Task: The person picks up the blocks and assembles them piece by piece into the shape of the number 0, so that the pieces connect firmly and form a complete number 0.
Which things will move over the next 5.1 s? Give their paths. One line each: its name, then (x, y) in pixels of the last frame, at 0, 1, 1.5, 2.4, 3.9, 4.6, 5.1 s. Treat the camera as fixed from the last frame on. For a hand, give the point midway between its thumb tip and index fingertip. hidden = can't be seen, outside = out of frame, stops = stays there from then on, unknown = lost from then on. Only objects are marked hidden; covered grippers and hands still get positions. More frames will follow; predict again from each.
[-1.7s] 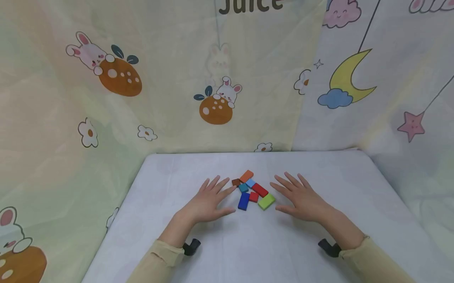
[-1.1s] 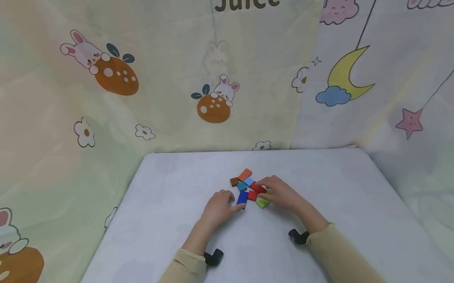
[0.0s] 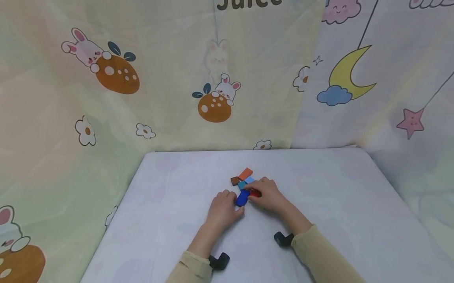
dark blue rectangular block: (243, 198) (254, 218) stops
teal square block: (242, 185) (242, 185) (242, 185) (243, 185) (239, 212) stops
left hand: (241, 206) (250, 221) (251, 221) (242, 187) (239, 216) stops
right hand: (248, 195) (262, 221) (262, 222) (262, 223) (262, 222) (262, 222) (261, 218)

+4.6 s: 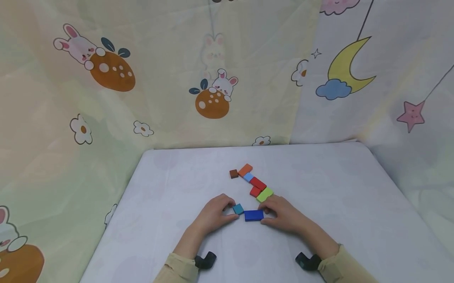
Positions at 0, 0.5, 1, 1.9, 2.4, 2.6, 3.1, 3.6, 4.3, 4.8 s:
red square block: (255, 192) (255, 192) (255, 192) (253, 189) (253, 189) (254, 189) (266, 199) (268, 205) stops
right hand: (261, 219) (260, 214) (263, 208) (256, 191) (256, 191) (256, 191) (268, 202) (271, 209) stops

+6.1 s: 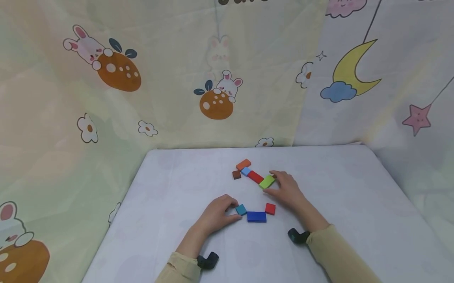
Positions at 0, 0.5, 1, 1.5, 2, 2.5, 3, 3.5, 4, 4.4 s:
lime green rectangular block: (267, 182) (267, 182) (270, 186) (268, 191) stops
right hand: (268, 182) (269, 182) (272, 187) (272, 193) stops

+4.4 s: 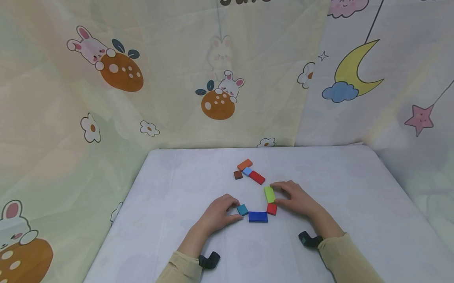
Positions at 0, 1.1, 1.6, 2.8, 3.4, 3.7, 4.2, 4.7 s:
red rectangular block: (258, 178) (258, 178) (258, 177) (246, 184) (239, 195) stops
left hand: (243, 213) (255, 178) (258, 178) (247, 186) (239, 197) stops

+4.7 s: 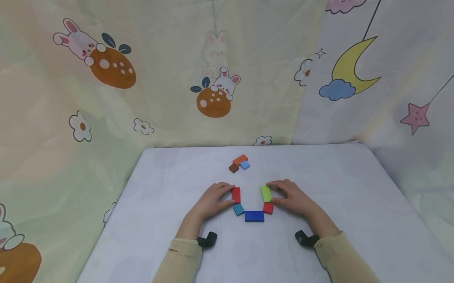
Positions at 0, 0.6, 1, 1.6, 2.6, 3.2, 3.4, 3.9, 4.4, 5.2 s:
light blue square block: (245, 165) (245, 165) (245, 165) (244, 165) (245, 166) (256, 174) (259, 179) stops

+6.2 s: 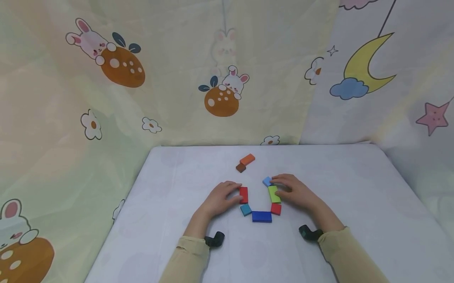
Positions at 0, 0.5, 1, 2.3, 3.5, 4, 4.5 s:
brown square block: (240, 167) (240, 167) (241, 167) (245, 175) (248, 182) stops
left hand: (244, 192) (239, 178) (241, 169) (245, 176) (247, 186) stops

